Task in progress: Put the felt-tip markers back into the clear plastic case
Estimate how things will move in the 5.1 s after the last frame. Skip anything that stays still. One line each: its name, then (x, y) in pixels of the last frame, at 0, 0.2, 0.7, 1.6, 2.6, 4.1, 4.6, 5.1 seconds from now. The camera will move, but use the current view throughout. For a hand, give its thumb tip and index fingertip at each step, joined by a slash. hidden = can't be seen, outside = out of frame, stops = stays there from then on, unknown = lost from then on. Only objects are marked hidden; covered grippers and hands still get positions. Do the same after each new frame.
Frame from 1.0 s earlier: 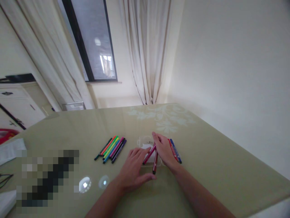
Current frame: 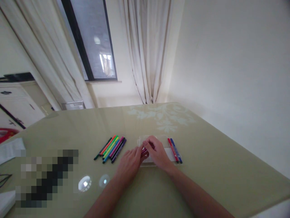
clear plastic case: (158, 152) (158, 152) (158, 152) (158, 152) (158, 152) (159, 151) (169, 147) (176, 146)
red marker: (173, 150) (173, 150) (173, 151) (176, 157) (160, 158) (129, 146) (126, 145) (131, 148)
dark blue marker: (176, 151) (176, 151) (178, 157) (179, 161) (164, 163) (127, 145) (126, 144) (125, 142)
maroon marker: (145, 154) (135, 142) (127, 144) (119, 150) stops
magenta marker: (144, 151) (134, 141) (128, 142) (123, 151) (123, 151) (125, 143) (123, 143) (122, 142)
left hand: (144, 155)/(144, 147) (131, 149)/(133, 143) (125, 148)/(126, 144) (149, 165)/(151, 156) (150, 161)/(152, 151) (128, 148)/(121, 139) (124, 146)/(118, 137) (129, 147)/(128, 148)
right hand: (144, 141)/(145, 147) (155, 131)/(152, 136) (168, 127)/(168, 139) (165, 128)/(168, 139) (160, 127)/(164, 140) (155, 141)/(154, 137) (165, 140)/(159, 134) (166, 135)/(163, 130)

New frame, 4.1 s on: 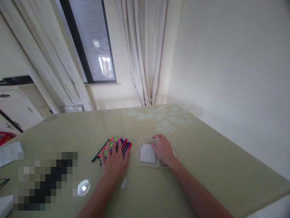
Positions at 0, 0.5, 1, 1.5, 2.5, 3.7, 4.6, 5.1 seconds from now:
clear plastic case: (158, 152) (168, 148) (175, 147) (179, 147) stops
red marker: (129, 148) (125, 146) (130, 150) (131, 153) (128, 162) stops
dark blue marker: (126, 147) (125, 145) (124, 144) (124, 144) (123, 147) (126, 155) (127, 159) (127, 159)
maroon marker: (118, 152) (118, 152) (118, 152) (118, 152) hidden hidden (133, 149) (123, 145)
red marker cap: hidden hidden (134, 146) (146, 143) (148, 141) stops
dark blue marker cap: hidden hidden hidden hidden (127, 142) (148, 144) stops
maroon marker cap: hidden hidden hidden hidden hidden hidden (139, 147) (148, 137)
left hand: (127, 150)/(121, 141) (123, 148)/(117, 139) (128, 149)/(127, 150) (135, 150)/(132, 152) (121, 149)/(120, 150) (128, 151)/(129, 154) (134, 149)/(134, 150) (128, 148)/(126, 144)
right hand: (154, 142)/(153, 138) (164, 141)/(158, 135) (165, 136)/(162, 132) (146, 141)/(143, 142) (157, 140)/(152, 137) (149, 144)/(147, 144) (139, 149)/(136, 147) (149, 138)/(145, 138)

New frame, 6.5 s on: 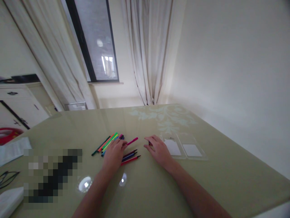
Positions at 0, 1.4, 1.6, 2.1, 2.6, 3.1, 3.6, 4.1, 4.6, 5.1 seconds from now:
magenta marker: (130, 143) (135, 162) (134, 162) (133, 161) (131, 166) stops
purple marker: (117, 146) (117, 146) (117, 146) (117, 146) (117, 146) (125, 147) (138, 147) (124, 144) (126, 150) (127, 154)
magenta marker cap: (135, 139) (152, 146) (151, 146) (151, 145) hidden hidden hidden (151, 146) stops
purple marker cap: hidden hidden hidden hidden hidden (129, 144) (144, 146) (158, 133) (155, 137) (152, 136)
left hand: (126, 145)/(127, 146) (138, 163)/(135, 164) (135, 163)/(134, 164) (133, 162)/(131, 154) (133, 154)/(129, 151) (122, 148)/(122, 149) (136, 149)/(139, 148) (132, 146)/(128, 145) (126, 147)/(126, 148) (125, 146)/(126, 148)
right hand: (145, 145)/(143, 138) (151, 148)/(150, 147) (151, 148)/(150, 148) (151, 146)/(150, 147) (151, 146)/(150, 146) (149, 144)/(148, 143) (142, 148)/(140, 145) (156, 134)/(153, 133) (155, 138)/(151, 137) (154, 135)/(151, 137)

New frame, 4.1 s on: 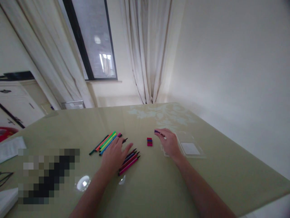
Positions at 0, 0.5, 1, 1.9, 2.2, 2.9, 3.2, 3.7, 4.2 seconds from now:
purple marker: (123, 142) (125, 149) (125, 153) hidden hidden (124, 155) stops
black marker: hidden hidden hidden (133, 144) (134, 147) (122, 147) (124, 151) (122, 154) (122, 154)
pink marker: (114, 141) (114, 141) (114, 141) (114, 141) (114, 141) (114, 141) (114, 141) (119, 140) (134, 146)
purple marker cap: (157, 131) (154, 136) (150, 135) hidden hidden (148, 137) stops
black marker cap: hidden hidden hidden (139, 142) (139, 145) (151, 144) (149, 147) stops
pink marker cap: hidden hidden hidden hidden hidden hidden hidden (124, 136) (139, 147)
left hand: (131, 145)/(126, 143) (125, 146)/(125, 147) (123, 144)/(125, 147) (132, 145)/(133, 145) (139, 150)/(134, 144) (123, 146)/(122, 148) (125, 147)/(124, 150) (115, 143)/(113, 144) (137, 149)/(131, 151)
right hand: (155, 133)/(152, 132) (154, 137)/(150, 135) (153, 134)/(150, 135) (139, 144)/(136, 141) (138, 149)/(136, 146) (152, 146)/(150, 145) (152, 148)/(150, 148) (148, 143)/(147, 141) (139, 147)/(137, 147)

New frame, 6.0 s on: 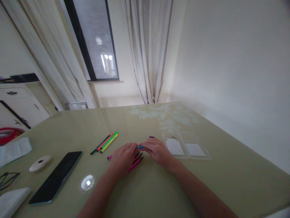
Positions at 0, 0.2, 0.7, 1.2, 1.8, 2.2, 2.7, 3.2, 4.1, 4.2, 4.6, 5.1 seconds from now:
light blue marker: (138, 148) (121, 138) (122, 149) (119, 153) stops
yellow marker: (109, 143) (109, 143) (109, 143) (113, 141) (137, 144) (118, 139) (118, 151) stops
bright green marker: (109, 140) (109, 140) (109, 140) (109, 140) (109, 140) (109, 140) (109, 140) (113, 141) (134, 145) (129, 144) (116, 143) (117, 149)
light blue marker cap: (142, 147) (153, 134) (147, 143) (147, 145) stops
yellow marker cap: hidden hidden hidden (118, 137) (141, 144) (152, 135) (147, 142) stops
bright green marker cap: hidden hidden hidden hidden hidden hidden hidden (119, 136) (139, 144) (145, 139) (148, 137) (147, 141)
left hand: (136, 149)/(135, 151) (124, 141)/(123, 143) (121, 145)/(122, 148) (111, 143)/(110, 144) (136, 146)/(136, 148) (119, 140)/(119, 141) (114, 141)/(116, 142) (110, 142)/(110, 143) (133, 145)/(134, 148) (128, 143)/(129, 145) (117, 142)/(118, 143) (108, 141)/(108, 140)
right hand: (142, 148)/(138, 146) (151, 137)/(148, 135) (148, 142)/(144, 142) (148, 143)/(144, 142) (142, 146)/(140, 144) (153, 135)/(150, 134) (149, 141)/(146, 141) (149, 140)/(146, 139) (143, 143)/(139, 142) (148, 137)/(144, 137) (148, 137)/(145, 138) (150, 140)/(146, 140)

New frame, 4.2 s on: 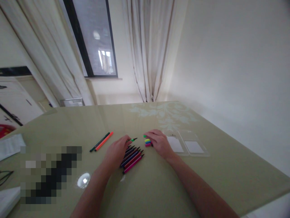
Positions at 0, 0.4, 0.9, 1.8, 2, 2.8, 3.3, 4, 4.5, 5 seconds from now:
pink marker: (122, 151) (122, 151) (122, 151) (122, 151) (122, 151) (122, 151) (122, 151) (122, 151) (118, 153) (114, 155)
light blue marker: (120, 150) (120, 150) (120, 150) (120, 150) (120, 150) (120, 150) (120, 150) (120, 150) (116, 152) (112, 154)
yellow marker: (119, 148) (119, 148) (119, 148) (119, 148) (119, 148) (119, 148) (119, 148) (119, 148) (116, 150) (112, 151)
bright green marker: (131, 141) (117, 140) (117, 147) (117, 147) (117, 147) (117, 147) (117, 147) (117, 147) (115, 148) (112, 149)
orange marker: (104, 141) (104, 141) (108, 137) (137, 140) (119, 136) (115, 145) stops
dark green marker: (100, 142) (100, 142) (100, 142) (100, 142) (100, 142) (107, 137) (135, 140) (110, 137) (118, 140) (112, 144)
orange marker cap: hidden hidden (112, 133) (145, 138) (153, 132) (146, 136) stops
dark green marker cap: hidden hidden hidden hidden hidden (113, 132) (142, 139) (155, 130) (147, 135) (146, 134)
left hand: (129, 140)/(129, 143) (117, 140)/(117, 141) (108, 138)/(107, 137) (128, 139)/(130, 139) (116, 136)/(117, 137) (104, 139)/(104, 139) (132, 141)/(135, 141) (109, 138)/(110, 138) (123, 140)/(119, 138) (146, 155)/(135, 141)
right hand: (149, 135)/(144, 134) (148, 135)/(145, 136) (149, 138)/(146, 138) (147, 137)/(142, 136) (153, 131)/(149, 131) (147, 137)/(144, 136) (142, 142)/(139, 139) (156, 131)/(152, 130) (150, 136)/(146, 136) (155, 133)/(150, 129)

